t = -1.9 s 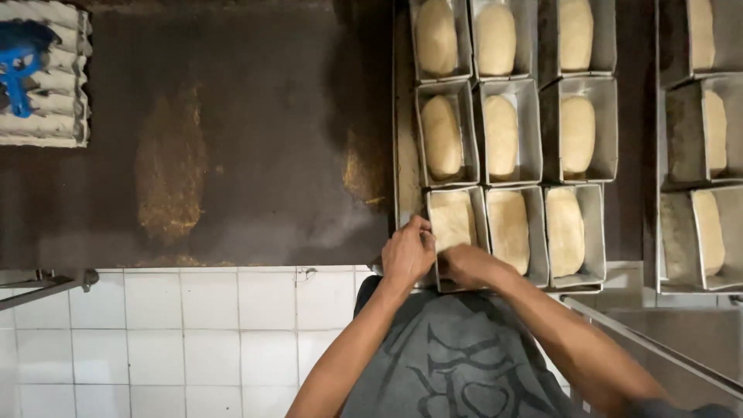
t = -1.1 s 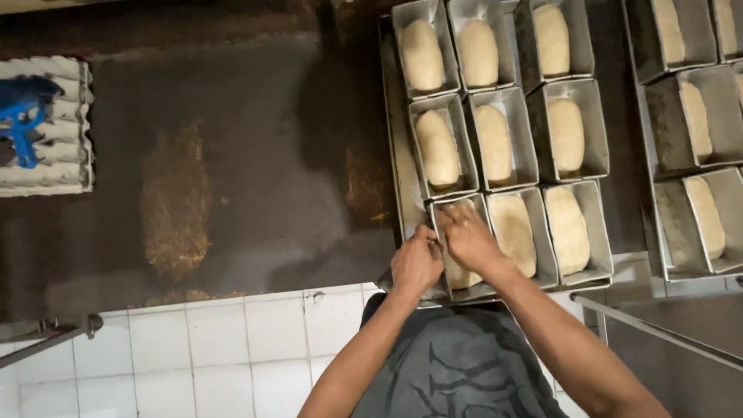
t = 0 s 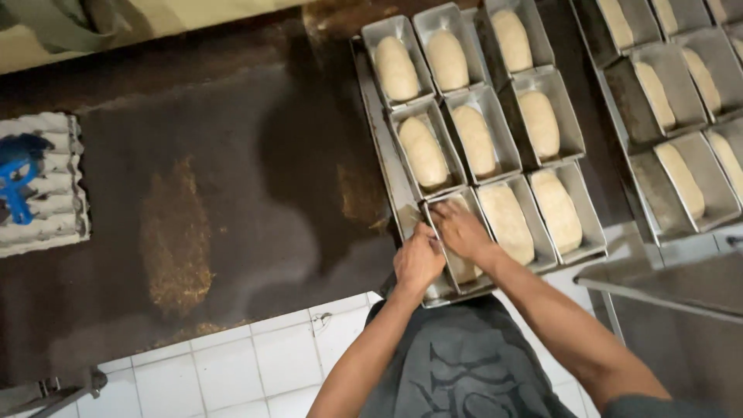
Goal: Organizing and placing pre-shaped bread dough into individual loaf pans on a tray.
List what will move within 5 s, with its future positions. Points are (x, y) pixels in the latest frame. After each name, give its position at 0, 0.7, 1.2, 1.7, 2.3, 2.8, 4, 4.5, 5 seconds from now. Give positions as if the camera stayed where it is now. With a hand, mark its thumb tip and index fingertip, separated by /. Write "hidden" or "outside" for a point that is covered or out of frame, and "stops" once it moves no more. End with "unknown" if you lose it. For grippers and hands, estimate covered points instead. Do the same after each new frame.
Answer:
metal loaf pan with dough: (462, 240) (462, 240) (462, 240) (462, 240) (462, 240) (462, 240) (470, 242) (466, 282) (504, 270)
metal loaf pan with dough: (514, 225) (514, 225) (514, 225) (514, 225) (514, 225) (514, 225) (520, 227) (508, 243) (451, 258)
metal loaf pan with dough: (567, 211) (567, 211) (567, 211) (567, 211) (567, 211) (567, 211) (573, 210) (590, 213) (563, 224)
left hand: (435, 245)/(429, 237) (497, 295)/(506, 269) (501, 306)/(512, 271) (499, 306)/(511, 272) (560, 282)/(569, 250) (559, 285)/(570, 249) (501, 234)/(493, 237) (495, 263)/(488, 265) (486, 258)/(478, 261)
right hand: (442, 224)/(433, 211) (494, 212)/(484, 197) (501, 209)/(497, 197) (497, 206)/(490, 194) (554, 199)/(545, 188) (550, 201)/(541, 183) (554, 195)/(541, 185) (565, 226)/(557, 218) (573, 211)/(579, 209)

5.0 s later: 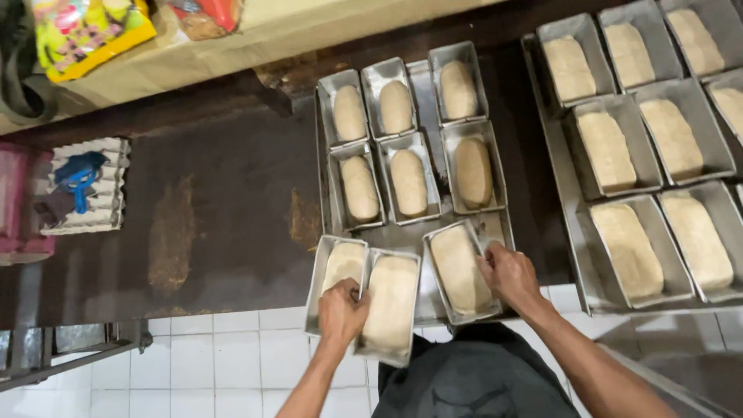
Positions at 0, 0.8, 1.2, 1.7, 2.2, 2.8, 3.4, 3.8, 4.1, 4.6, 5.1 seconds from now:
metal loaf pan with dough: (389, 307) (420, 273) stops
metal loaf pan with dough: (338, 286) (366, 273) stops
left hand: (364, 291)/(359, 293) (431, 302)/(425, 278) (439, 324)/(448, 305) (434, 315)/(450, 293) (435, 314)/(449, 293) (403, 320)/(413, 303) (392, 316)/(396, 295) (390, 314)/(396, 293) (385, 314)/(391, 291) (337, 279)/(336, 258) (336, 279)/(332, 263)
right hand: (476, 260)/(487, 259) (453, 244)/(456, 246) (462, 252)/(464, 243) (449, 242)/(452, 236) (457, 236)/(458, 232) (464, 274)/(458, 256) (405, 260)/(403, 242) (410, 257)/(412, 237) (414, 257)/(416, 242) (356, 260)/(357, 240) (346, 267)/(345, 243)

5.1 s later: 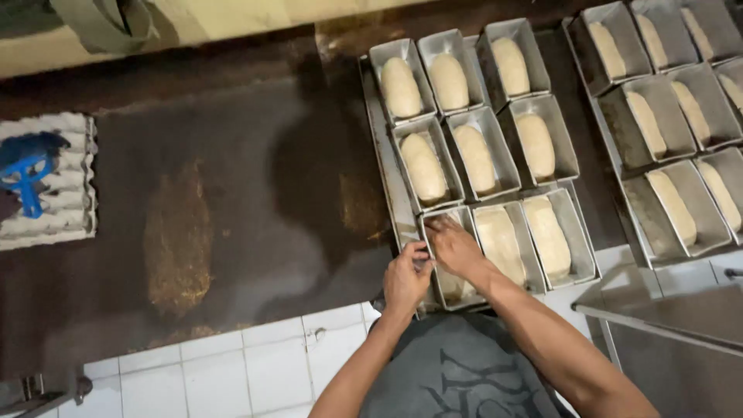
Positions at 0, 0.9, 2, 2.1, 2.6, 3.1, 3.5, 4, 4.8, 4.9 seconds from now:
left hand: (435, 264)/(424, 247) (433, 262)/(425, 252) (434, 262)/(427, 252) (433, 260)/(426, 251) (433, 262)/(426, 252) (436, 260)/(426, 246) (494, 271)/(487, 240) (498, 276)/(489, 242) stops
right hand: (433, 251)/(427, 226) (438, 243)/(431, 230) (440, 260)/(441, 259) (437, 254)/(435, 249) (453, 293)/(456, 289) (445, 250)/(444, 247) (491, 281)/(494, 279) (476, 245)/(476, 243) (491, 263)/(491, 262) (484, 248)/(484, 247)

